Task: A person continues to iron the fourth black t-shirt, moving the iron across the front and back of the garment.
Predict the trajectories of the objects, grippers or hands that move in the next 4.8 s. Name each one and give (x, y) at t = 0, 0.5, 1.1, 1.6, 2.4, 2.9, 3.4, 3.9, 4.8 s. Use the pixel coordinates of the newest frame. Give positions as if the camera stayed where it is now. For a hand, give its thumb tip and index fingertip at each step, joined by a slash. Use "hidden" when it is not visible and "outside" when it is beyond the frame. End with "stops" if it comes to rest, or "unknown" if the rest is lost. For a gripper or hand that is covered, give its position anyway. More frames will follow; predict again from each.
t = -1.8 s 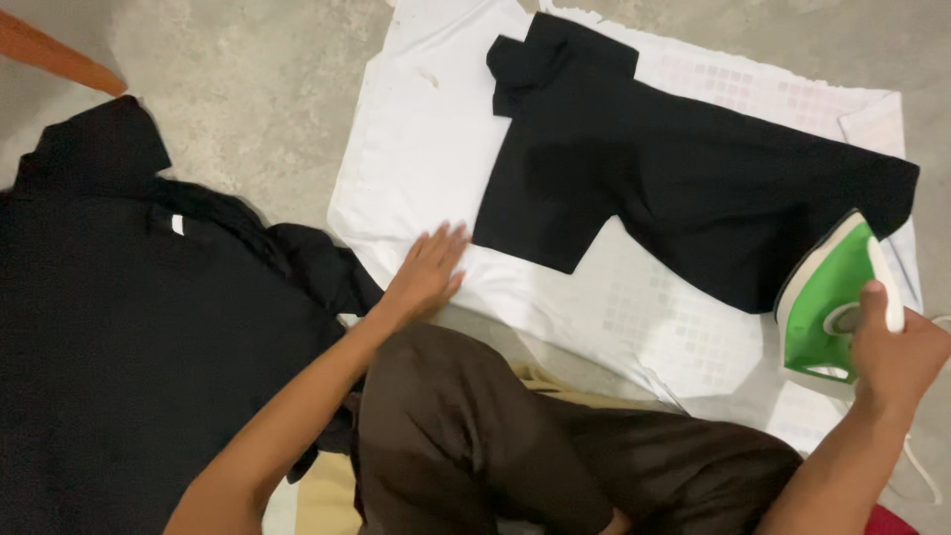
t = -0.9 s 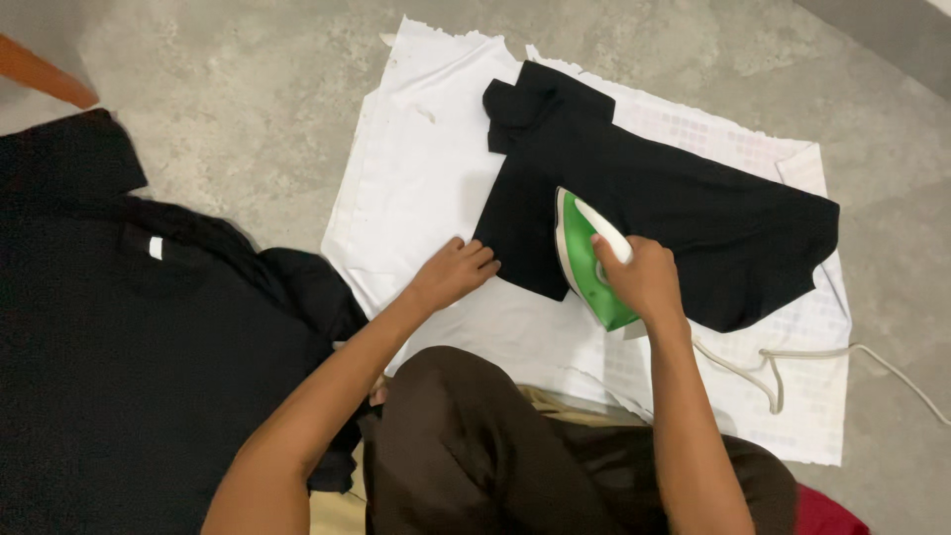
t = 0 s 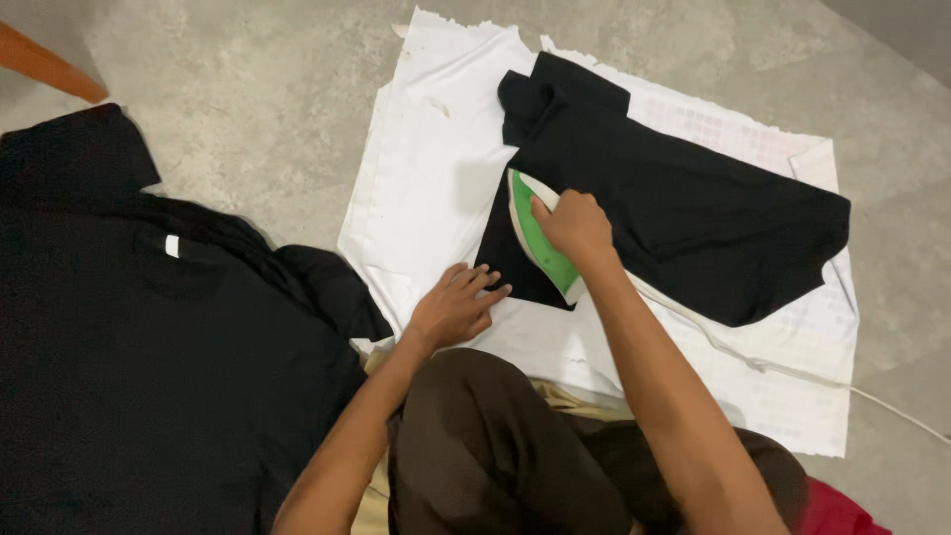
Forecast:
green and white iron: (545, 235) (553, 238) (554, 264) (545, 275) (545, 273) (537, 228) (565, 277) (547, 255) (687, 324)
left hand: (489, 308)/(508, 290) (473, 321)/(499, 291) (445, 249)/(465, 227) (471, 228)/(502, 209) (478, 305)/(484, 293) (478, 308)/(491, 292) (479, 310)/(496, 295) (479, 310)/(495, 294) (471, 292)/(488, 275)
right hand: (531, 202)/(562, 217) (519, 226)/(553, 225) (518, 266)/(550, 255) (512, 288)/(538, 269) (523, 257)/(555, 257) (518, 201)/(545, 209) (550, 261)/(574, 258) (531, 235)/(560, 240) (693, 303)/(695, 315)

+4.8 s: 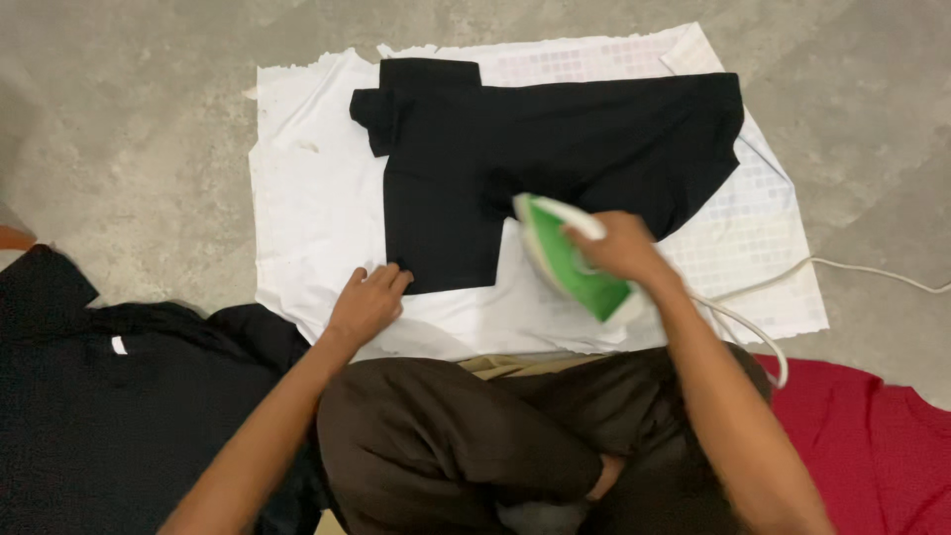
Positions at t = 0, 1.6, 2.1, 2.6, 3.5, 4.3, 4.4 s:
green and white iron: (576, 257) (826, 265) (790, 234) (754, 202) (434, 216) (670, 234) (630, 232)
black t-shirt: (542, 149) (544, 189) (559, 186) (544, 186) stops
left hand: (396, 297)/(408, 276) (721, 276)/(734, 271) (391, 279)/(365, 254) (407, 327)/(396, 340) (393, 278)/(352, 184) (397, 276)/(364, 187) (421, 268)/(373, 184)
right hand: (569, 235)/(586, 246) (840, 273)/(861, 248) unknown

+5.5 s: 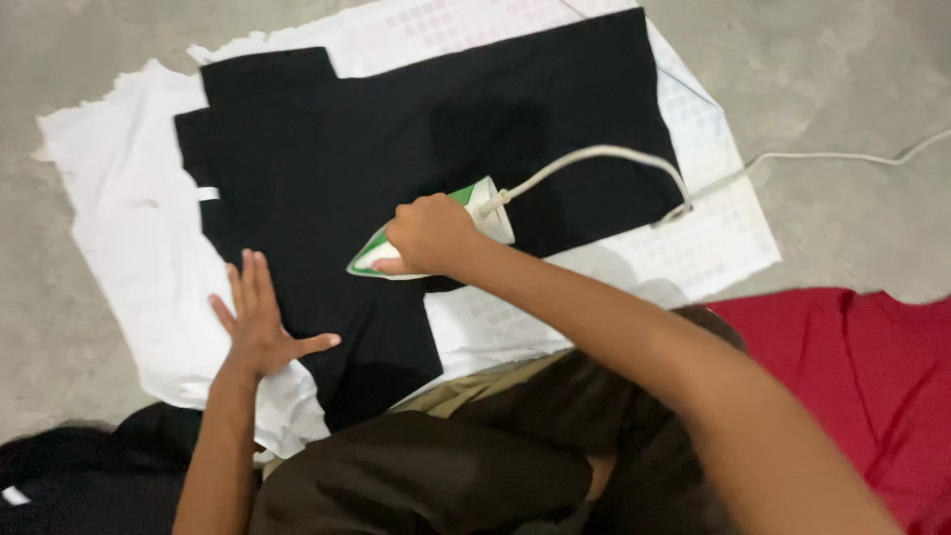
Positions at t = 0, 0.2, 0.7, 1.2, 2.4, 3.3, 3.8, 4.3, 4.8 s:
green and white iron: (434, 235) (482, 170) (387, 229) (586, 160) (504, 225) (374, 227) (556, 157) (427, 190) (545, 180)
left hand: (337, 346)/(259, 254) (337, 342)/(257, 253) (342, 342)/(249, 255) (342, 339)/(242, 259) (344, 348)/(254, 257) (333, 324)/(248, 258) stops
right hand: (375, 266)/(406, 244) (457, 170)/(482, 152) (338, 254)/(371, 231) (552, 153)/(599, 152) (456, 248)/(496, 237) (323, 247)/(371, 216) (520, 138)/(570, 130) (382, 209)/(418, 181) (514, 192)/(555, 180)

